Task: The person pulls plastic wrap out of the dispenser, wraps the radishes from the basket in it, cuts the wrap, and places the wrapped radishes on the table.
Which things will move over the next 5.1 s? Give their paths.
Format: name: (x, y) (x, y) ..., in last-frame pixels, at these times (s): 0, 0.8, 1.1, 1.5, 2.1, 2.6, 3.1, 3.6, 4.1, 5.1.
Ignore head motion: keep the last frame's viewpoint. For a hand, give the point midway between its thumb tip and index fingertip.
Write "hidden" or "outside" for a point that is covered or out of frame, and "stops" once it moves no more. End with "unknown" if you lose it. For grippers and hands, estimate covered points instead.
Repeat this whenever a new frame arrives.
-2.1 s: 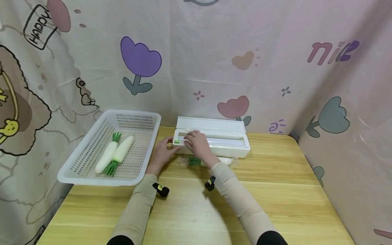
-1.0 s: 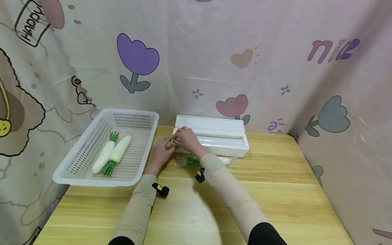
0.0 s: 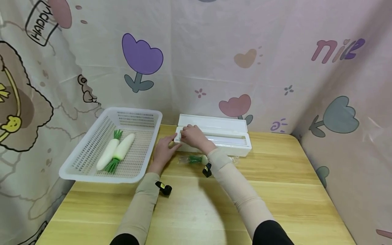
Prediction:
right hand: (177, 140) (183, 141) (186, 141) (187, 141) (179, 140) (181, 139) (183, 139) (180, 139) (186, 140) (190, 142)

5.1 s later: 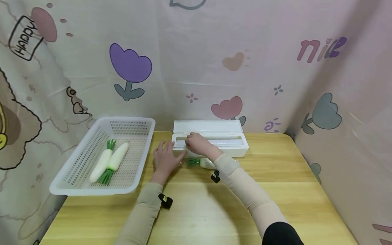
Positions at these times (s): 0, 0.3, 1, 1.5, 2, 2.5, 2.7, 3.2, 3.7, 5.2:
left hand: (175, 147) (175, 149) (175, 149) (176, 149) (176, 148) (177, 148) (176, 148) (176, 147) (177, 147) (198, 162)
right hand: (183, 147) (183, 147) (190, 147) (203, 147) (218, 147) (223, 147) (224, 147) (238, 148) (246, 147) (221, 161)

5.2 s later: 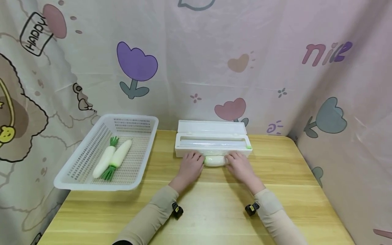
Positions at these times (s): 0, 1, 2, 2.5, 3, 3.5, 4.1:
white radish with green top: (215, 161) (216, 161) (216, 161) (216, 166) (215, 167) (216, 170) (213, 173)
left hand: (200, 161) (194, 161) (197, 159) (195, 166) (191, 169) (190, 166) (188, 156)
right hand: (223, 161) (232, 163) (228, 160) (232, 169) (235, 174) (236, 186) (234, 198)

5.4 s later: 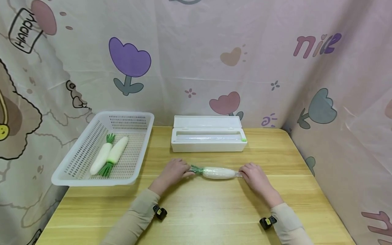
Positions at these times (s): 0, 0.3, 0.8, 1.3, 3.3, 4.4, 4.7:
white radish with green top: (214, 173) (214, 172) (218, 172) (235, 169) hidden (288, 164) (288, 164)
left hand: (186, 176) (188, 172) (192, 173) (211, 165) (205, 162) (180, 140) (183, 140)
right hand: (237, 173) (234, 175) (231, 176) (245, 175) unknown

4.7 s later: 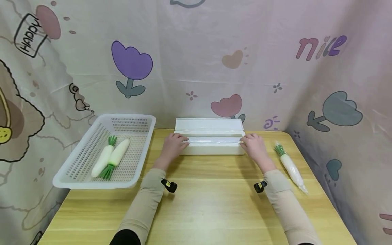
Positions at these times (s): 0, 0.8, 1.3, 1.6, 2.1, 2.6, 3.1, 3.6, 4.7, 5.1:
sheet of clear plastic wrap: (214, 141) (213, 140) (213, 141) (214, 140) (214, 138) (213, 136) (213, 134) (214, 131) (215, 125) (215, 122)
left hand: (184, 142) (187, 141) (187, 143) (188, 142) (188, 140) (185, 133) (185, 129) (185, 124) (183, 112) (182, 105)
right hand: (238, 143) (234, 143) (234, 139) (234, 137) (235, 135) (235, 133) (235, 131) (238, 127) (243, 115) (246, 108)

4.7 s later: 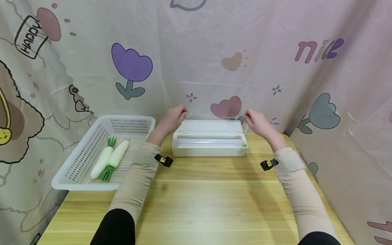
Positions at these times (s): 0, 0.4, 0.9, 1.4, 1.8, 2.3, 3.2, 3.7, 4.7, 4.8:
sheet of clear plastic wrap: (214, 127) (215, 124) (216, 122) (216, 132) (216, 148) (214, 166) (212, 176) stops
left hand: (182, 113) (181, 106) (181, 103) (179, 123) (180, 155) (178, 187) (179, 207) (177, 212) (157, 193) (150, 185)
right hand: (242, 116) (245, 109) (251, 107) (257, 126) (260, 154) (252, 188) (240, 204) (240, 207) stops

